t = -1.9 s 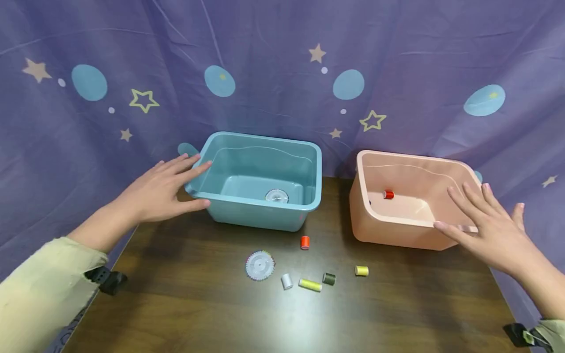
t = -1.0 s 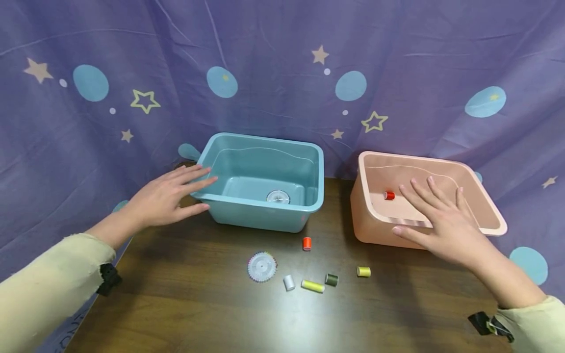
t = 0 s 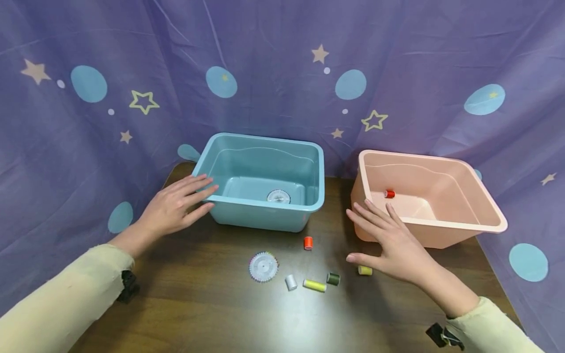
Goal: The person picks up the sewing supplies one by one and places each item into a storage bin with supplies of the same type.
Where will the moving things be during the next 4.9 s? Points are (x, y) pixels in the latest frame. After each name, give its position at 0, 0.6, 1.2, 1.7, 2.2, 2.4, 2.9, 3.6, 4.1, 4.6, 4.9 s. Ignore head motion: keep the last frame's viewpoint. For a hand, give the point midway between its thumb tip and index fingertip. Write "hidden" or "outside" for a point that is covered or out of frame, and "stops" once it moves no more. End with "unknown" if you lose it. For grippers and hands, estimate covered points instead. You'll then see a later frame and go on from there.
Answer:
right hand: (341, 235) (309, 254) (280, 261) (263, 262) (256, 264) stops

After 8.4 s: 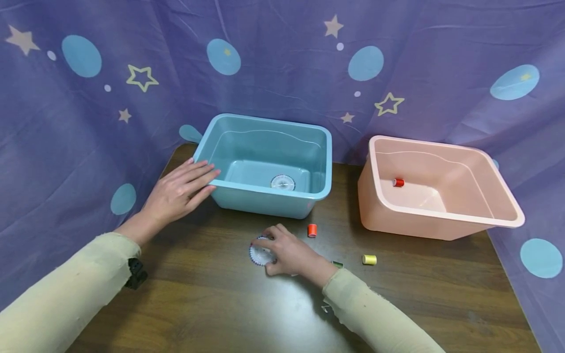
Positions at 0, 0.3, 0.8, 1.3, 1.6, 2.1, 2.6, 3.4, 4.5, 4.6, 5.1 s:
round white wheel of sewing pins: (263, 250) (265, 250) (264, 246) (263, 248) (264, 250) (263, 250) (265, 249) (263, 246) (269, 227) (269, 223) (277, 195)
right hand: (254, 254) (254, 253) (251, 251) (248, 252) (249, 252) (249, 252) (250, 251) (250, 250) (255, 232) (256, 228) (262, 199)

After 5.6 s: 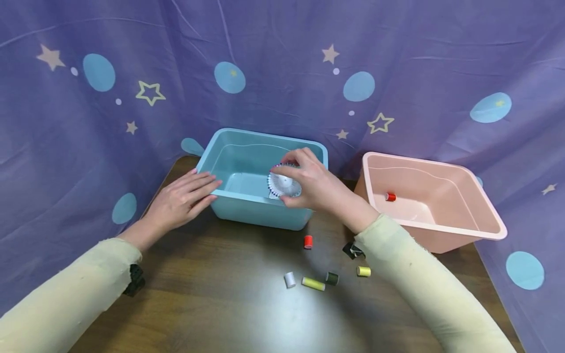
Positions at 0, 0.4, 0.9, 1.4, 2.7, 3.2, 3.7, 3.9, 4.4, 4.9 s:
round white wheel of sewing pins: (285, 180) (286, 171) (283, 167) (281, 167) (272, 177) (282, 193) stops
left hand: (213, 191) (212, 191) (212, 191) (212, 191) (212, 191) (212, 191) (212, 191) (213, 191) (219, 186) (236, 189)
right hand: (270, 185) (272, 174) (269, 170) (268, 170) (259, 178) (261, 179) (269, 176) (276, 175) (297, 175) (330, 176)

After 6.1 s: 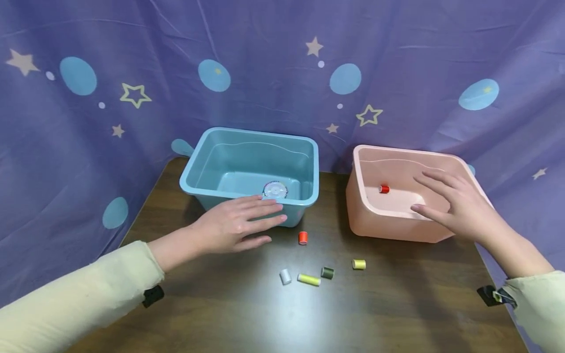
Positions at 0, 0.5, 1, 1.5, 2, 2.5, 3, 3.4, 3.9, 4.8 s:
left hand: (271, 230) (283, 248) (288, 251) (291, 254) (290, 257) (290, 258) (289, 257) (285, 266) (282, 268) (286, 271)
right hand: (408, 194) (434, 202) (456, 207) (460, 218) stops

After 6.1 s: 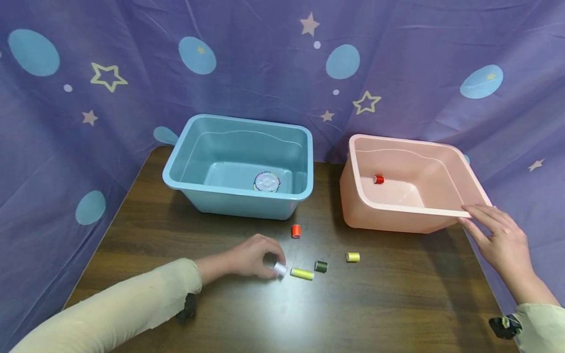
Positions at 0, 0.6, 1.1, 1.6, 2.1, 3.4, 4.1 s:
white thread spool: (280, 269) (287, 262) (296, 251) (308, 233) (329, 214) (384, 173) (392, 178)
left hand: (276, 270) (282, 262) (291, 253) (301, 235) (322, 217) (376, 174) (384, 179)

